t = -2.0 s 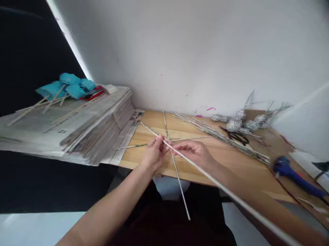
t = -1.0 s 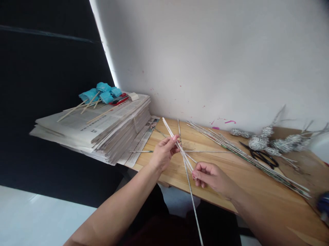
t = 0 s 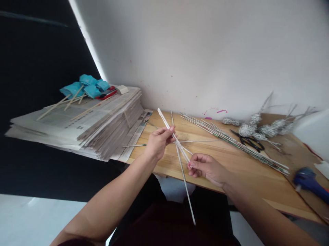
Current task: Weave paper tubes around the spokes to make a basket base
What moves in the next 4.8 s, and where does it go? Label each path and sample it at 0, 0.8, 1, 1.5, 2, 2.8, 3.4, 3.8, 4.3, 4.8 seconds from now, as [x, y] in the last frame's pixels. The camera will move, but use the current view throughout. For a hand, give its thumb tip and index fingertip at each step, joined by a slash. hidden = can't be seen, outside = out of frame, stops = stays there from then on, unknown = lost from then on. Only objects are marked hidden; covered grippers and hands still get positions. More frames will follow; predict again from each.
white rolled paper tube: [189, 163] [188, 160] [188, 159] [185, 150] [180, 142] [170, 136] stops
blue hot glue gun: [311, 183] [311, 183] [311, 183] [311, 183] [311, 183] [311, 183] outside [269, 150] [189, 133] [185, 134]
left hand: [177, 127]/[175, 129] [176, 127]/[172, 129] [177, 127]/[173, 128] [171, 127]/[169, 124] [171, 146]/[170, 139] [174, 142]/[172, 140] [175, 138]/[172, 138] stops
right hand: [190, 164]/[192, 166] [187, 162]/[187, 158] [187, 162]/[186, 161] [185, 152]/[184, 155] [178, 140]/[179, 142] [213, 153]/[209, 154] [326, 196]/[309, 178] [269, 160]/[263, 170] [192, 137]/[195, 143] [189, 138]/[194, 145]

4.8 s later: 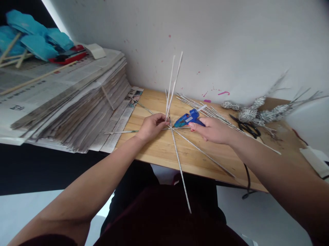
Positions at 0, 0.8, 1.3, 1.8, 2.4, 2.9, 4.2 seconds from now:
white rolled paper tube: [167, 120] [167, 120] [165, 120] [166, 120] [163, 117] [164, 116] [171, 125]
blue hot glue gun: [189, 120] [187, 119] [188, 119] [285, 155] [302, 165] hidden [301, 159]
left hand: [170, 124]/[168, 123] [170, 123]/[168, 123] [170, 123]/[168, 123] [171, 123]/[168, 122] [166, 120]/[164, 118] [165, 118]/[162, 116] [169, 127]/[170, 126]
right hand: [189, 123]/[193, 131] [187, 124]/[195, 130] [188, 125]/[196, 131] [279, 163]/[271, 146] [303, 169]/[298, 154] [274, 150]/[264, 149] [174, 123]/[173, 123]

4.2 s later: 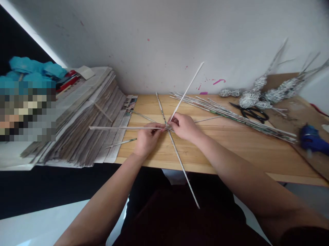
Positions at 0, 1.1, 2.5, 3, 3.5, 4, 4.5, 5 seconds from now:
left hand: [164, 128]/[165, 128] [165, 130]/[167, 128] [165, 131]/[167, 130] [166, 131]/[167, 131] [166, 132]/[167, 131] [160, 134]/[167, 133] [163, 132]/[167, 132] [164, 132]/[168, 133]
right hand: [169, 123]/[168, 123] [171, 123]/[169, 123] [172, 123]/[172, 124] [173, 129]/[169, 131] [170, 127]/[168, 132] [170, 128]/[166, 132] [173, 128]/[167, 130] [174, 129]/[167, 130]

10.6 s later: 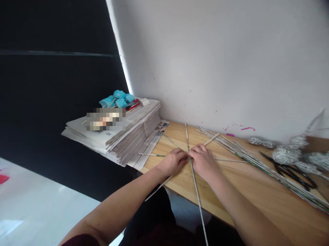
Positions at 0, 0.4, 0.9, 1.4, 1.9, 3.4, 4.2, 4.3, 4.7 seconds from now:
right hand: [194, 157]/[189, 159] [196, 158]/[190, 159] [198, 151]/[197, 155] [197, 157]/[192, 156] [196, 159]/[191, 160] [200, 158]/[194, 153] [201, 157]/[195, 153] [201, 157]/[195, 153] [208, 158]/[204, 154]

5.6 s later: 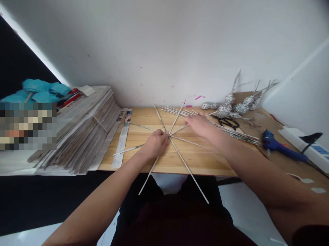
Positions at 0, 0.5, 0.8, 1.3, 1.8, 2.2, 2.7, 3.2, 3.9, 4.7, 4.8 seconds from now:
narrow newspaper strip: [123, 137] [122, 135] [120, 136] [117, 135] [114, 128] [116, 130] [118, 124] [119, 131] stops
left hand: [167, 141]/[170, 138] [140, 138]/[141, 132] [124, 140]/[126, 137] [116, 142]/[121, 134] [109, 133]/[116, 130] [118, 138]/[118, 136] [122, 126]/[122, 124] [165, 147]/[168, 140] [161, 139]/[163, 137] [117, 137]/[120, 136] [120, 139]/[122, 139]
right hand: [189, 123]/[186, 125] [176, 195]/[159, 193] unknown

